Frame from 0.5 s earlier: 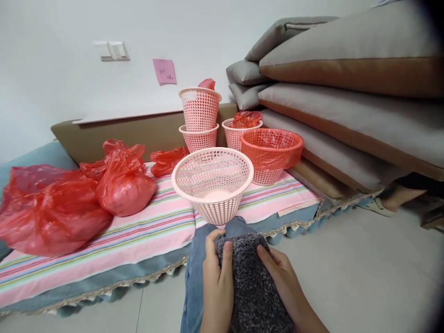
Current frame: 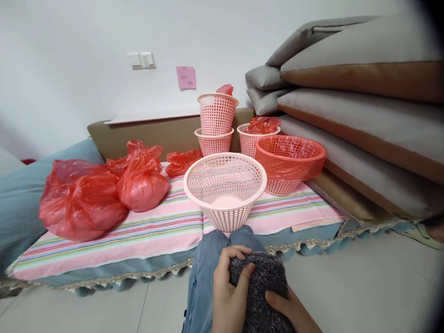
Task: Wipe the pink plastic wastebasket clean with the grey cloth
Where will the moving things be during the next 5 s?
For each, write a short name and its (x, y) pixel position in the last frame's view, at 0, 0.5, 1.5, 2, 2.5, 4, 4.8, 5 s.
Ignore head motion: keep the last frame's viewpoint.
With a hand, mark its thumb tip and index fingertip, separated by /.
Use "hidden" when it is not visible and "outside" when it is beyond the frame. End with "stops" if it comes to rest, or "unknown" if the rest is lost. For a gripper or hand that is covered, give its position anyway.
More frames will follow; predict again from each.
pink plastic wastebasket: (225, 191) (224, 184) (225, 187) (224, 188) (222, 183) (225, 182) (225, 177) (224, 176)
grey fluffy cloth: (262, 289) (296, 242) (261, 218) (257, 223) (257, 211) (251, 202) (258, 195) (246, 205)
left hand: (247, 261)/(244, 263) (230, 213)/(228, 202) (236, 224)/(233, 219) (233, 225)/(231, 223) (220, 208)/(222, 217) (203, 184)/(204, 197) (219, 191)/(219, 204) (216, 192)/(218, 204)
right hand: (267, 285)/(255, 272) (303, 234)/(299, 231) (261, 232)/(249, 211) (250, 235)/(246, 215) (256, 216)/(248, 204) (243, 207)/(238, 194) (249, 202)/(248, 188) (232, 212)/(228, 197)

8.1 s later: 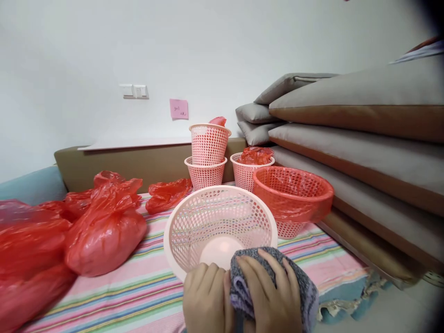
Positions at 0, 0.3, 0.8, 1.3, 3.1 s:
pink plastic wastebasket: (220, 233) (221, 238) (217, 232) (228, 227) (224, 234)
grey fluffy cloth: (274, 285) (275, 268) (258, 291) (269, 289) (283, 274)
left hand: (220, 275)/(226, 289) (197, 260)/(201, 281) (193, 266)/(196, 290) (207, 250)/(205, 274) (246, 308)/(246, 278)
right hand: (246, 290)/(236, 262) (260, 282)/(249, 253) (244, 306)/(220, 277) (252, 300)/(233, 265) (268, 281)/(253, 259)

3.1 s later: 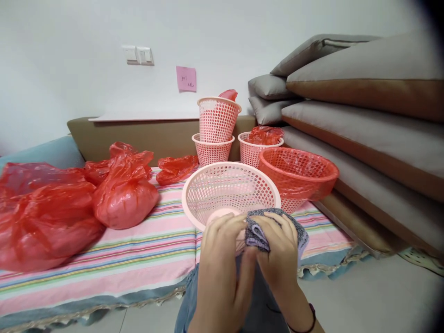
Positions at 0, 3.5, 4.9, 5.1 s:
pink plastic wastebasket: (230, 197) (208, 206) (216, 210) (217, 210)
grey fluffy cloth: (275, 232) (247, 244) (265, 230) (266, 225)
left hand: (244, 248)/(246, 229) (201, 276)/(208, 251) (191, 232)/(192, 243) (182, 215)/(181, 229)
right hand: (262, 237)/(251, 220) (237, 260)/(219, 232) (269, 249)/(246, 223) (272, 241)/(248, 218)

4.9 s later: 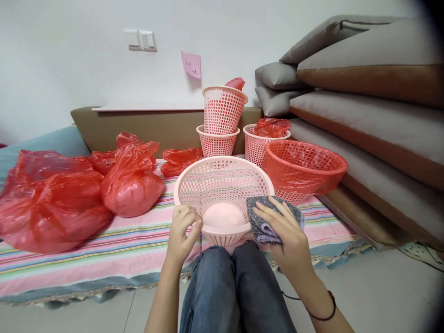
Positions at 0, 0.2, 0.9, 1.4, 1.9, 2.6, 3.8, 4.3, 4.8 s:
pink plastic wastebasket: (223, 199) (224, 199) (227, 194) (230, 196) (229, 198) (233, 203) (233, 200) (262, 230) (257, 265)
grey fluffy cloth: (273, 218) (274, 214) (275, 222) (282, 217) (280, 222) (263, 169) hidden hidden hidden
left hand: (200, 219)/(201, 229) (190, 203)/(189, 217) (227, 230)/(237, 228) (230, 230)/(217, 229) (208, 228)/(206, 235) (204, 205)/(193, 221) (233, 232)/(231, 236) (193, 227)/(193, 238) (217, 273)/(215, 271)
right hand: (276, 236)/(254, 212) (279, 229)/(257, 207) (272, 236)/(251, 212) (273, 230)/(258, 205) (278, 234)/(259, 214) (263, 169)/(253, 164) unknown

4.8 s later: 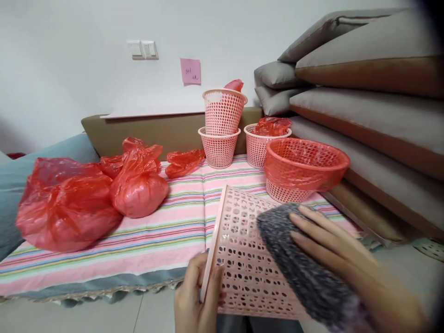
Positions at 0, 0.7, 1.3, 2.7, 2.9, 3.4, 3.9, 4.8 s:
pink plastic wastebasket: (255, 257) (265, 259) (264, 276) (243, 213) (243, 211) (240, 211) (246, 219) (242, 212)
grey fluffy cloth: hidden (255, 220) (253, 225) (232, 211) (235, 210) (233, 220) (238, 200) (232, 216)
left hand: (217, 264)/(217, 263) (201, 236)/(205, 244) (202, 233)/(202, 249) (202, 221)/(208, 213) (204, 221)/(212, 213) (204, 219)/(209, 210) (208, 233)/(212, 221) (204, 231)/(207, 221)

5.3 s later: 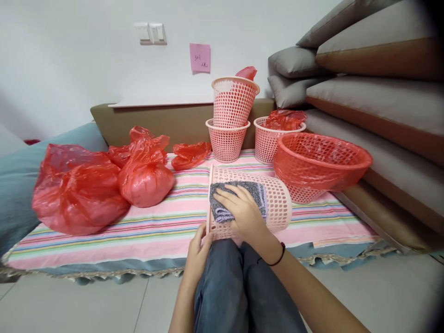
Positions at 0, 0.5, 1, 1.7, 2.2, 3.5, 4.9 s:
grey fluffy cloth: (237, 201) (241, 201) (244, 209) (237, 204) (240, 210) (237, 208) (236, 204)
left hand: (214, 229)/(216, 220) (223, 235)/(223, 223) (221, 224)/(226, 219) (211, 231)/(217, 221) (210, 220)/(220, 218) (208, 224)/(217, 224) (207, 229)/(215, 231)
right hand: (232, 213)/(212, 195) (239, 214)/(217, 194) (235, 222)/(217, 201) (233, 216)/(212, 198) (235, 223)/(213, 204) (232, 222)/(212, 202) (233, 219)/(211, 199)

